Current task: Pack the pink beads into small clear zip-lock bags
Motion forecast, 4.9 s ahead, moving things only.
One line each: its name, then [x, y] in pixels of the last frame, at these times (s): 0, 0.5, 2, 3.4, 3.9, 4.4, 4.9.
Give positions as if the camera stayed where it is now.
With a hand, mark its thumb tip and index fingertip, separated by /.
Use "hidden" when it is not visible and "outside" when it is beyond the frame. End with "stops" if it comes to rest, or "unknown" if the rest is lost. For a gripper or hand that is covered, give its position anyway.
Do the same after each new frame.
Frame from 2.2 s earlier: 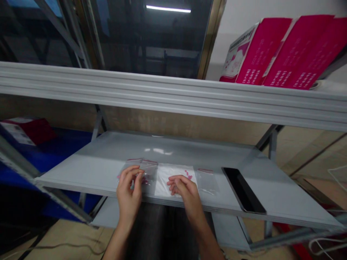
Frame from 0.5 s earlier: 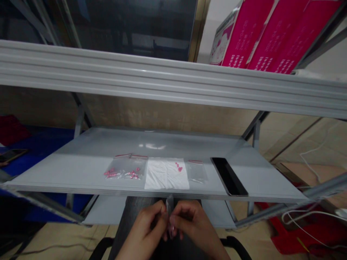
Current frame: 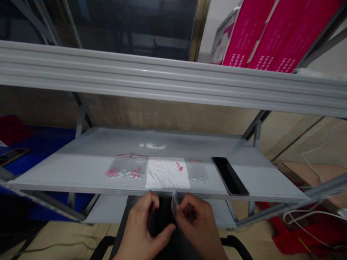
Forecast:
small clear zip-lock bag: [175, 205] [168, 209] [174, 166] [172, 167] [175, 208] [172, 212] [176, 215]
left hand: [170, 220]/[162, 212] [172, 214]/[171, 196] [173, 170]/[173, 161] [174, 169]/[169, 158] [170, 188]/[169, 193] [164, 190]/[162, 198] [178, 196]/[179, 201]
right hand: [178, 209]/[183, 219] [177, 207]/[178, 204] [182, 158]/[177, 154] [179, 166]/[182, 158] [180, 194]/[181, 198] [180, 196]/[179, 206] [180, 198]/[179, 209]

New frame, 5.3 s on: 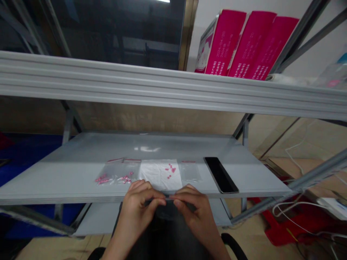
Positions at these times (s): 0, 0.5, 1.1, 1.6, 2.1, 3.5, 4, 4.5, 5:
small clear zip-lock bag: [168, 206] [192, 173] stops
small clear zip-lock bag: [130, 171] [130, 171] [124, 174] [135, 182] [147, 204] [157, 213] [152, 208] [149, 206] [160, 169]
left hand: [163, 193]/[164, 202] [147, 183]/[148, 175] [126, 182]/[128, 176] [123, 187]/[128, 186] [130, 205]/[137, 203] [151, 213]/[147, 223] [162, 220]/[159, 194] [154, 203]/[159, 189] [161, 175]/[163, 164]
right hand: [173, 198]/[167, 201] [200, 162]/[198, 158] [134, 186]/[126, 174] [160, 173]/[152, 185] [162, 201]/[160, 202] [163, 211]/[168, 219] [165, 200]/[165, 205] [165, 197]/[158, 195] [174, 164]/[170, 163]

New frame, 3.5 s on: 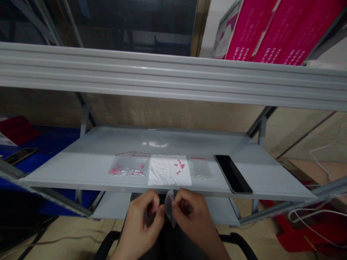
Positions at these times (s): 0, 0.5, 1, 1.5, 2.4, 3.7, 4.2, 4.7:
small clear zip-lock bag: [170, 207] [166, 202] [163, 200] [170, 165] [171, 163] [173, 161] stops
left hand: [161, 206]/[158, 215] [172, 213]/[169, 188] [165, 197]/[169, 184] [170, 170]/[172, 160] stops
right hand: [173, 205]/[177, 213] [175, 195]/[176, 200] [175, 192]/[168, 190] [184, 160]/[179, 159] [177, 167]/[173, 156] [176, 166]/[171, 158] stops

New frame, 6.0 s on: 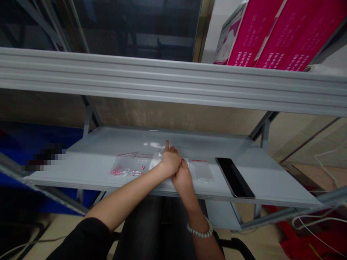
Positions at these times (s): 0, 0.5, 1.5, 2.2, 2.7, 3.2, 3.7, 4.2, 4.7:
small clear zip-lock bag: [178, 162] [173, 164] [170, 169] [172, 183] [172, 202] [174, 210] [170, 205] [176, 204] [176, 205]
left hand: [177, 160]/[176, 163] [169, 171]/[171, 161] [172, 170]/[169, 157] [166, 193]/[166, 181] [165, 192]/[166, 194] [164, 194]/[158, 204] [165, 196]/[167, 180] [171, 193]/[175, 199] [167, 192]/[168, 201]
right hand: [175, 168]/[170, 160] [175, 168]/[174, 160] [173, 170]/[176, 160] [182, 176]/[177, 180] [178, 194]/[175, 196] [182, 192]/[182, 199] [182, 195]/[182, 203] [182, 198]/[182, 208] [184, 201]/[186, 211]

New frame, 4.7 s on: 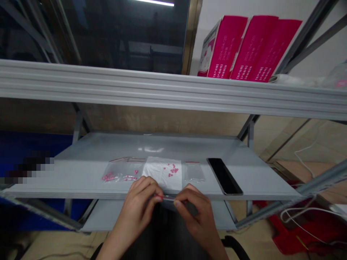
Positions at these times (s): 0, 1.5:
right hand: [176, 200]/[178, 210] [178, 195]/[171, 201]

